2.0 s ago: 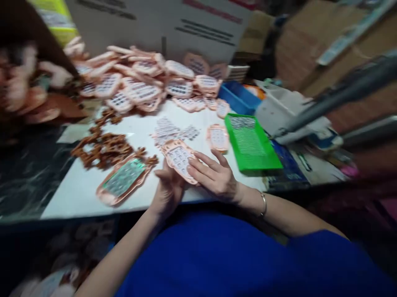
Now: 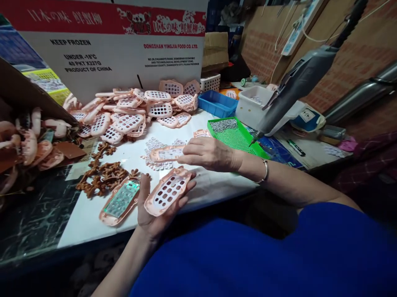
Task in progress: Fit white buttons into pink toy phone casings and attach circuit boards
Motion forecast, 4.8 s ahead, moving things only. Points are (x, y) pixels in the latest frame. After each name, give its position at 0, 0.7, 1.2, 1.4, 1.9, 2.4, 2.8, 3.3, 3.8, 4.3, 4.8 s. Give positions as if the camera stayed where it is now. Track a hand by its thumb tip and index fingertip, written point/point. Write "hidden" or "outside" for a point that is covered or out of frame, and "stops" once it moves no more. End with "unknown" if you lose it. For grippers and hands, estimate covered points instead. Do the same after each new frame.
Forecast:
pink phone casing: (168, 153) (161, 185) (158, 186) (162, 187) (167, 181) (159, 179) (159, 187) (158, 184) (161, 184) (172, 181) (163, 176)
pink phone casing: (168, 191) (170, 207) (168, 208) (169, 208) (173, 198) (172, 203) (171, 206) (171, 205) (172, 205) (177, 200) hidden
white button sheet: hidden (146, 146) (146, 140) (155, 142) (172, 161) (158, 178) (159, 185) (158, 182) (161, 183) (171, 181) (162, 175)
left hand: (146, 174)/(176, 170) (145, 177)/(160, 166) (143, 178)/(158, 165) (143, 178)/(158, 165) (147, 174)/(153, 162) (150, 183)/(157, 165) (139, 181)/(148, 167) (143, 179)/(156, 164) (142, 177)/(155, 164) (148, 171)/(157, 160) (142, 171)/(150, 157)
right hand: (188, 161)/(178, 162) (157, 152)/(149, 152) (155, 140)/(154, 142) (165, 148)/(167, 145) (179, 159)/(175, 160) (163, 196)/(160, 190) (151, 172)/(149, 173) (144, 155)/(141, 153) (148, 141)/(151, 147) (166, 170)/(169, 176) (172, 181)/(168, 179)

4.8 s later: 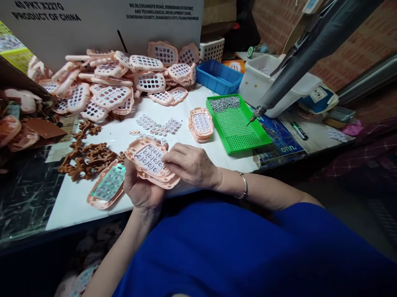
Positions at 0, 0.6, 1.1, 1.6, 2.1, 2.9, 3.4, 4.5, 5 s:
pink phone casing: (151, 159) (151, 161) (151, 160) (162, 158) (197, 119) (199, 115) stops
pink phone casing: hidden hidden hidden hidden (156, 169) (150, 176) (145, 174) (141, 168) (140, 170)
white button sheet: (150, 158) (152, 159) (151, 158) (161, 157) (197, 119) (199, 118) stops
left hand: (127, 153)/(138, 137) (125, 155)/(142, 140) (126, 153)/(141, 139) (136, 147)/(148, 134) (125, 154)/(152, 146) (131, 156)/(155, 147) (121, 156)/(143, 149) (111, 157)/(137, 150) (110, 158)/(137, 151)
right hand: (165, 164)/(161, 162) (175, 191)/(164, 176) (174, 190)/(163, 175) (176, 181)/(172, 176) (200, 134)/(202, 134) (144, 123)/(142, 127) (123, 133)/(130, 133) (157, 186)/(157, 182) (152, 188)/(150, 178)

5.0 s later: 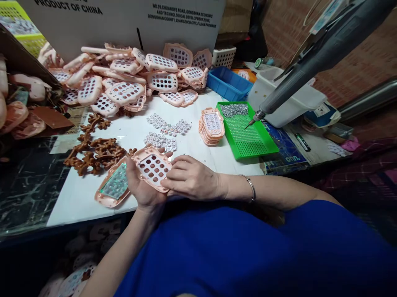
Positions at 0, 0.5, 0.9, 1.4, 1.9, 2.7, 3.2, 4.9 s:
pink phone casing: (153, 168) (158, 169) (164, 169) (171, 167) (165, 170) (161, 167) (178, 156) (216, 120)
white button sheet: (181, 127) (179, 130) (177, 134) (178, 150) (164, 168) (161, 165) (178, 155) (216, 120)
left hand: (125, 154)/(152, 149) (130, 153)/(154, 149) (135, 151)/(160, 145) (145, 153)/(163, 147) (131, 153)/(159, 142) (130, 149)/(159, 139) (148, 145)/(173, 138) (178, 157)/(180, 157)

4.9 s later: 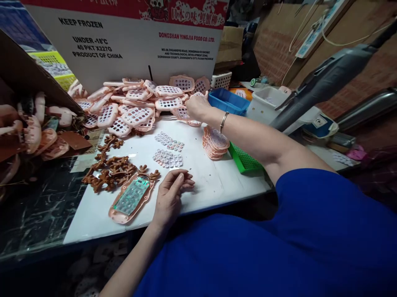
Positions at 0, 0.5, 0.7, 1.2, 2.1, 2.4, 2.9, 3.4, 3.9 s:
pink phone casing: hidden (160, 176) (167, 181) (170, 186) (170, 188) (176, 190) (180, 194) (177, 192) (172, 186)
white button sheet: (164, 139) (164, 139) (165, 139) (162, 162) (168, 185) (175, 187) (179, 191) (177, 190) (171, 184)
left hand: (185, 174)/(186, 173) (157, 170)/(154, 158) (155, 170)/(161, 162) (135, 166)/(167, 162) (143, 168)/(171, 158) (150, 168)/(174, 166) (164, 170)/(184, 167) (157, 168)/(181, 166) (145, 168)/(172, 167)
right hand: (187, 106)/(185, 106) (166, 142)/(170, 149) (175, 146)/(171, 141) (165, 160)/(160, 159) (172, 205)/(172, 192) (168, 169)/(168, 168) (166, 150)/(165, 146) (157, 154)/(159, 157) (181, 199)/(182, 196)

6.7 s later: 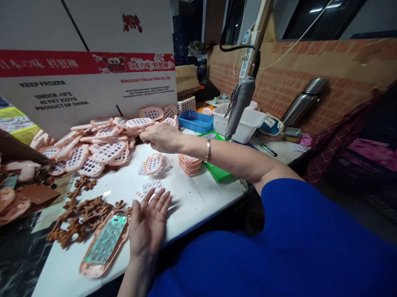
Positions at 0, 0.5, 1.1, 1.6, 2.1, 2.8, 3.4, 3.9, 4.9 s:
pink phone casing: hidden (138, 211) (134, 218) (113, 276) (136, 252) (134, 236) hidden hidden hidden
pink phone casing: (154, 163) (154, 163) (131, 193) (117, 257) (117, 260) (137, 216) (140, 214) (142, 213) (137, 214)
white button sheet: hidden hidden (161, 169) (161, 169) (161, 169) (161, 169) (161, 169) (161, 169) (150, 190)
left hand: (135, 197)/(153, 191) (120, 205)/(131, 194) (109, 214)/(126, 198) (85, 271)/(111, 229) (78, 276)/(118, 221) (114, 219)/(139, 194) (116, 218)/(138, 193) (126, 215)/(136, 194) (117, 220)/(128, 198)
right hand: (149, 138)/(145, 143) (143, 206)/(139, 203) (152, 204)/(153, 202) (144, 229)/(140, 229) (135, 196)/(135, 196) (150, 235)/(145, 232) (153, 239)/(153, 231) (161, 236)/(161, 233) (150, 186)/(143, 183)

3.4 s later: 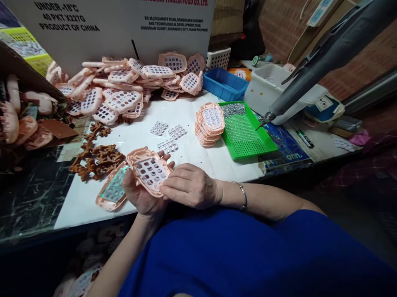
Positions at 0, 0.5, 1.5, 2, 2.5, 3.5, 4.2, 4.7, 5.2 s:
pink phone casing: hidden hidden hidden hidden hidden hidden (167, 161) (153, 168) (149, 169)
pink phone casing: (151, 171) (153, 171) (148, 171) (151, 170) (146, 168) (157, 170) (207, 117) (211, 111) (211, 117)
white button sheet: (177, 131) (177, 131) (163, 149) (166, 150) (147, 170) (157, 168) (208, 115) (210, 116) (211, 117)
left hand: (126, 169)/(150, 150) (137, 169)/(148, 150) (127, 171)/(139, 152) (132, 170)/(143, 151) (141, 176)/(142, 151) (140, 167)/(145, 150) (150, 156)/(162, 142) (132, 165)/(149, 152) (129, 167)/(145, 150)
right hand: (161, 197)/(161, 190) (169, 196)/(169, 193) (164, 146)/(157, 141) (166, 149)/(160, 140) (150, 174)/(141, 165) (166, 204)/(159, 182) (203, 141)/(197, 130) (192, 132)/(188, 128) unknown

